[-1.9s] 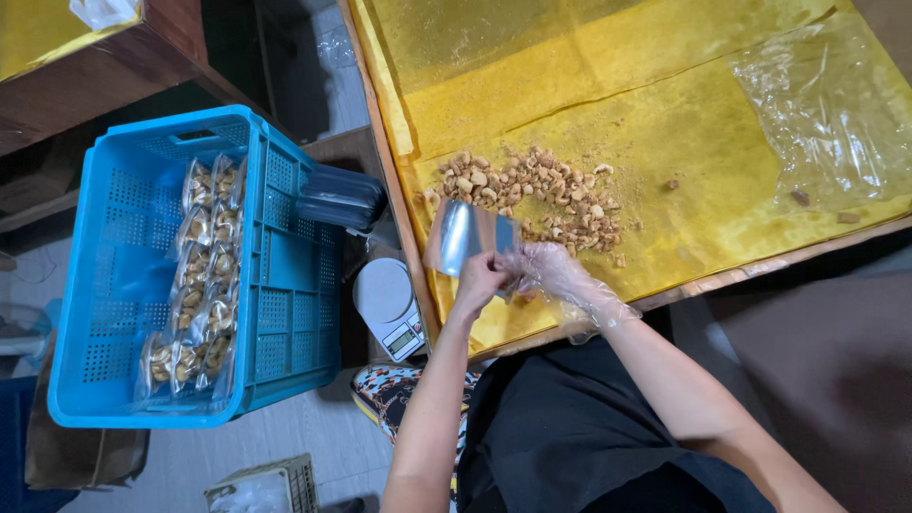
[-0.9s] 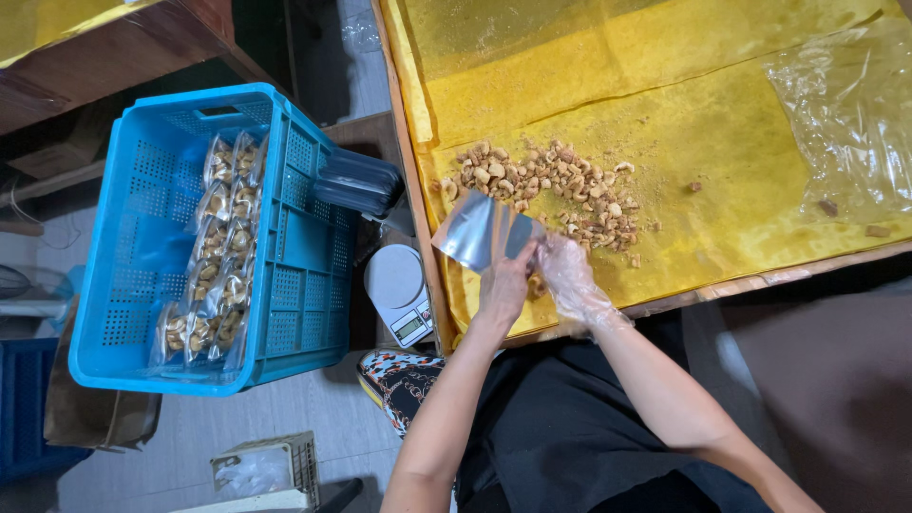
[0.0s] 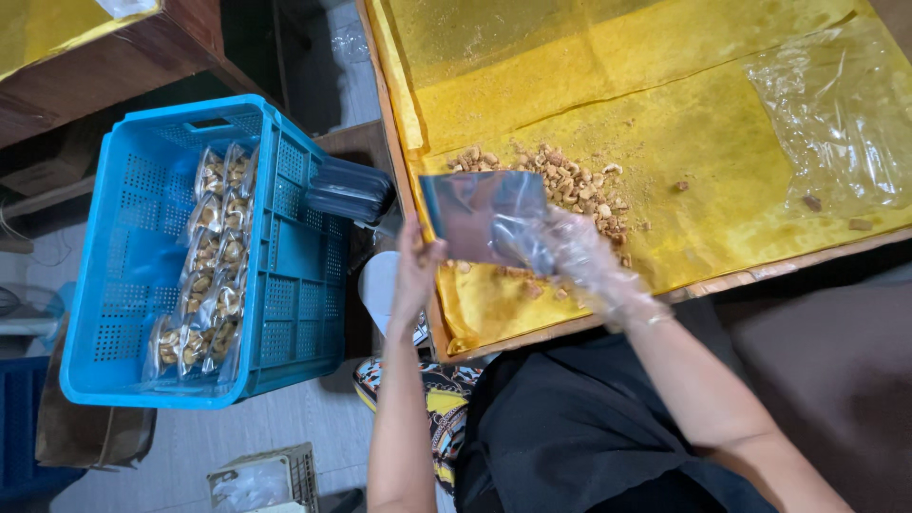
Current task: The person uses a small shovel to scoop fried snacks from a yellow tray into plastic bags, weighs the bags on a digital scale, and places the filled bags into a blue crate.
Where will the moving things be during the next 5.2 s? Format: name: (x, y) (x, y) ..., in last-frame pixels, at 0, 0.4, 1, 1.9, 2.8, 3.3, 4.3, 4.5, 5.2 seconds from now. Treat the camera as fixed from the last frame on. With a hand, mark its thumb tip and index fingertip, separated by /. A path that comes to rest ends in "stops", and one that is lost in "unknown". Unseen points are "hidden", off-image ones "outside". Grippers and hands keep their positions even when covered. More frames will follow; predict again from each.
clear plastic zip pouch: (484, 218) (497, 233) (501, 243) (485, 236) (437, 201) (441, 192) (493, 212) (429, 209) (454, 277)
left hand: (445, 241)/(414, 209) (429, 239)/(426, 234) (448, 237)/(443, 223) (455, 226)/(453, 210) (412, 206)/(417, 150) (430, 214)/(431, 161) (481, 226)/(469, 184) (413, 233)/(396, 188) (426, 301)/(418, 254)
right hand: (527, 229)/(520, 236) (563, 233)/(554, 223) (550, 250)/(542, 236) (535, 227)/(520, 199) (435, 262)/(431, 203) (497, 210)/(502, 203) (517, 95)/(519, 87) (528, 220)/(516, 213) (523, 242)/(511, 228)

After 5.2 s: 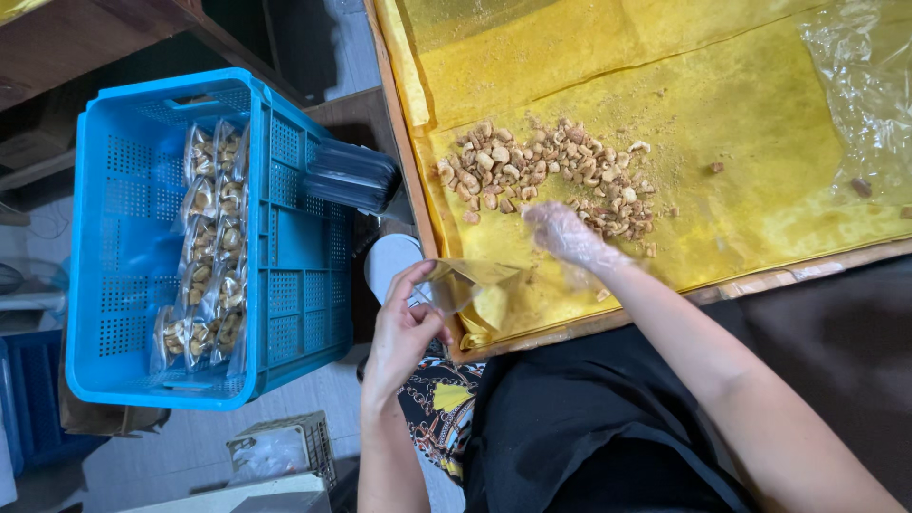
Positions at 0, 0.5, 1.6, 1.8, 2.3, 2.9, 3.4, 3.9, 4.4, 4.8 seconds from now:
clear plastic zip pouch: (467, 286) (471, 292) (495, 239) (492, 242) (455, 258) (485, 279) (489, 283) (490, 281) (484, 259) (490, 221)
left hand: (438, 314)/(428, 263) (457, 321)/(456, 273) (485, 258)/(479, 206) (489, 246)/(482, 197) (438, 286)/(430, 232) (471, 304)/(471, 256) (479, 306)/(478, 263) (479, 308)/(481, 263) (480, 291)/(467, 238) (494, 236)/(475, 187)
right hand: (538, 233)/(524, 218) (522, 200)/(513, 200) (512, 212)/(491, 192) (478, 234)/(453, 218) (506, 238)/(500, 241) (518, 166)/(523, 168) (520, 200)/(507, 181) (474, 222)/(443, 185) (506, 198)/(501, 178) (497, 211)/(471, 190)

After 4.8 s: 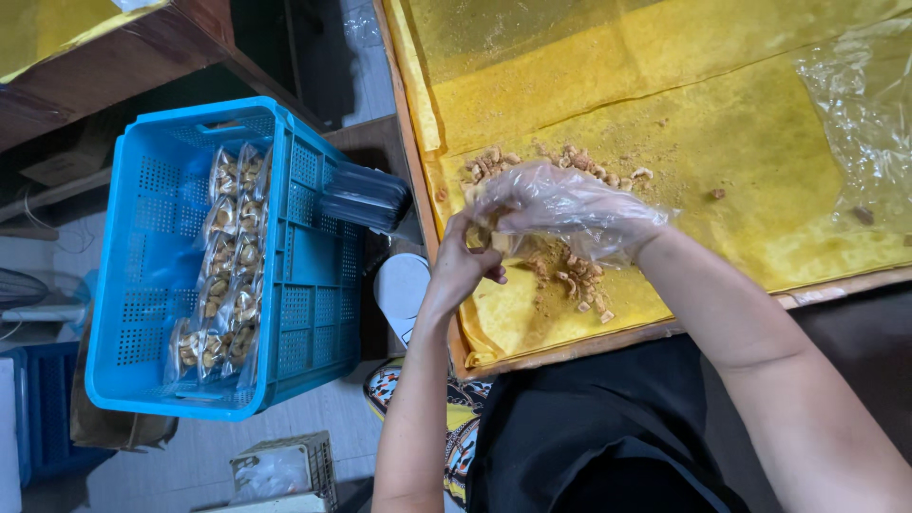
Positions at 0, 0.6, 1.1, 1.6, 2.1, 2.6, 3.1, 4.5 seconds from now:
clear plastic zip pouch: (492, 239) (499, 248) (490, 333) (493, 336) (492, 336) (487, 328) (485, 281) (498, 281)
left hand: (496, 254)/(478, 207) (493, 263)/(490, 217) (478, 361)/(480, 308) (482, 361)/(483, 312) (480, 360)/(482, 313) (477, 355)/(477, 306) (478, 309)/(471, 255) (483, 305)/(484, 258)
right hand: (496, 230)/(472, 209) (522, 251)/(486, 256) (551, 225)/(533, 219) (516, 252)/(504, 238) (490, 243)/(484, 238) (526, 268)/(516, 260) (522, 236)/(517, 221) (608, 205)/(595, 188)

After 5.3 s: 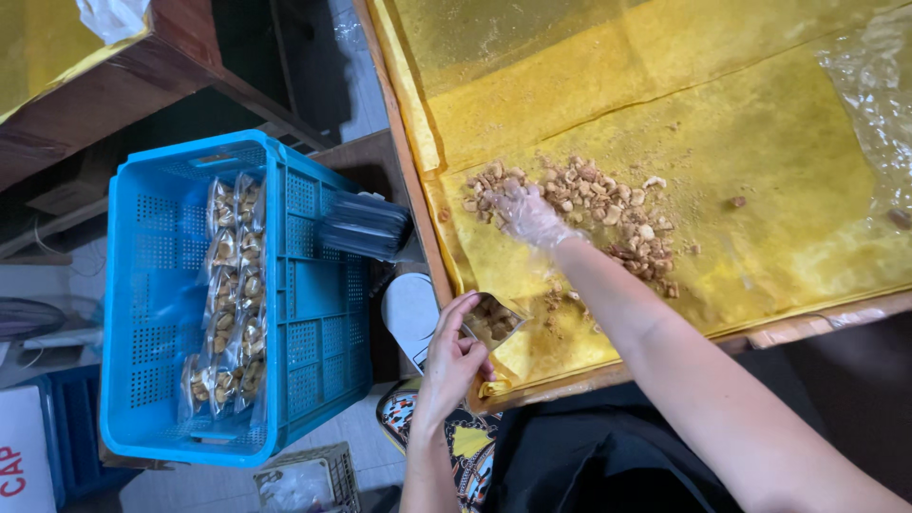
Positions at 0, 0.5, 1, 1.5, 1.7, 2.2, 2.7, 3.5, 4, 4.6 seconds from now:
clear plastic zip pouch: (492, 321) (496, 310) (512, 272) (517, 282) (516, 323) (513, 345) (510, 340) (517, 344) (504, 268) (508, 313)
left hand: (481, 347)/(475, 296) (486, 338)/(482, 286) (507, 297)/(499, 250) (501, 298)/(501, 262) (492, 357)/(501, 303) (496, 373)/(502, 322) (494, 371)/(501, 319) (501, 374)/(505, 322) (496, 296)/(496, 247) (491, 340)/(495, 287)
right hand: (497, 224)/(481, 191) (529, 201)/(513, 198) (495, 257)/(481, 222) (508, 278)/(487, 277) (540, 190)/(526, 191) (521, 211)/(510, 206) (487, 240)/(477, 233) (549, 242)/(537, 230) (512, 280)/(495, 260) (543, 185)/(524, 173)

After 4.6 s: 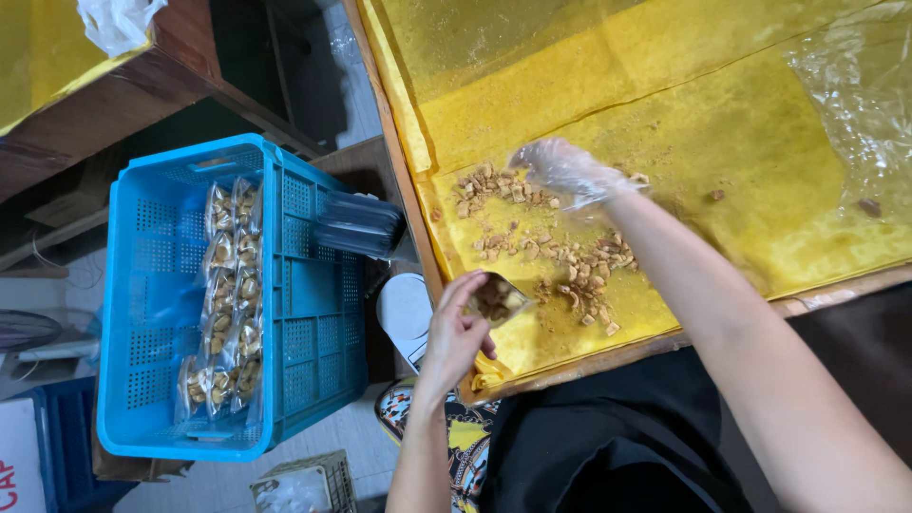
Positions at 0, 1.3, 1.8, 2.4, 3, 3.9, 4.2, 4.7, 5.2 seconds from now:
clear plastic zip pouch: (497, 299) (492, 301) (493, 277) (457, 311) (372, 316) (365, 315) (365, 315) (385, 297) (350, 331)
left hand: (481, 325)/(485, 274) (479, 328)/(480, 279) (477, 290)/(477, 254) (432, 333)/(434, 287) (345, 326)/(329, 301) (316, 341)/(329, 338) (370, 350)/(304, 318) (373, 310)/(357, 314) (283, 316)/(268, 329)
right hand: (530, 178)/(511, 167) (491, 228)/(484, 223) (472, 291)/(459, 249) (544, 238)/(536, 221) (608, 254)/(593, 240) (602, 240)/(592, 232) (600, 239)/(590, 233) (609, 246)/(597, 238) (536, 250)/(529, 236)

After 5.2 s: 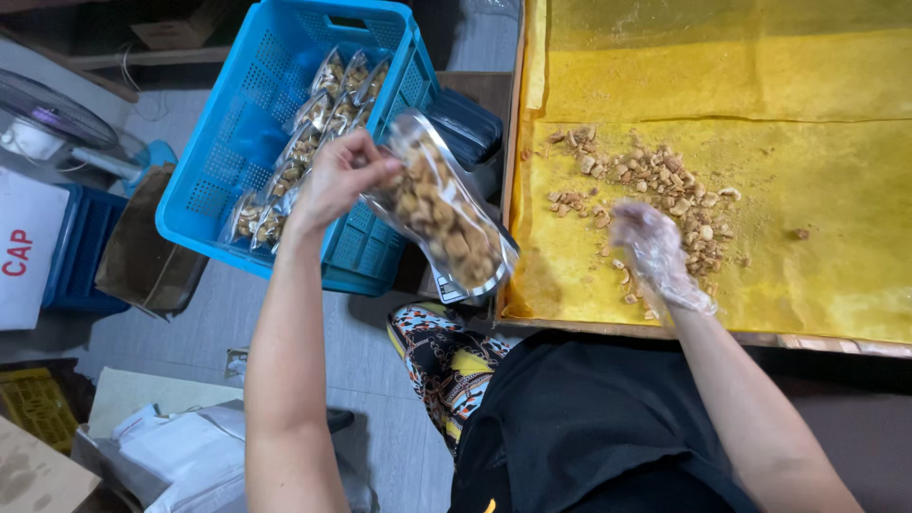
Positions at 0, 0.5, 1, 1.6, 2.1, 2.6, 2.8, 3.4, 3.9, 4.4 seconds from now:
clear plastic zip pouch: (442, 207) (528, 355) (535, 372) (525, 362) (529, 355) (517, 344) (503, 340) (207, 122) (270, 173) (283, 196)
left hand: (395, 167)/(378, 173) (495, 306)/(490, 307) (499, 307)/(492, 296) (529, 277)/(522, 263) (463, 308)/(453, 301) (470, 282)/(486, 262) (456, 287)/(473, 296) (167, 132)/(163, 111) (256, 172)/(257, 160) (284, 195)/(273, 189)
right hand: (618, 220)/(616, 207) (520, 305)/(501, 288) (515, 300)/(517, 284) (534, 280)/(540, 273) (545, 271)/(554, 276) (510, 262)/(508, 260) (505, 241)/(492, 246) (480, 218)/(480, 212) (452, 218)/(452, 208) (317, 152)/(318, 136)

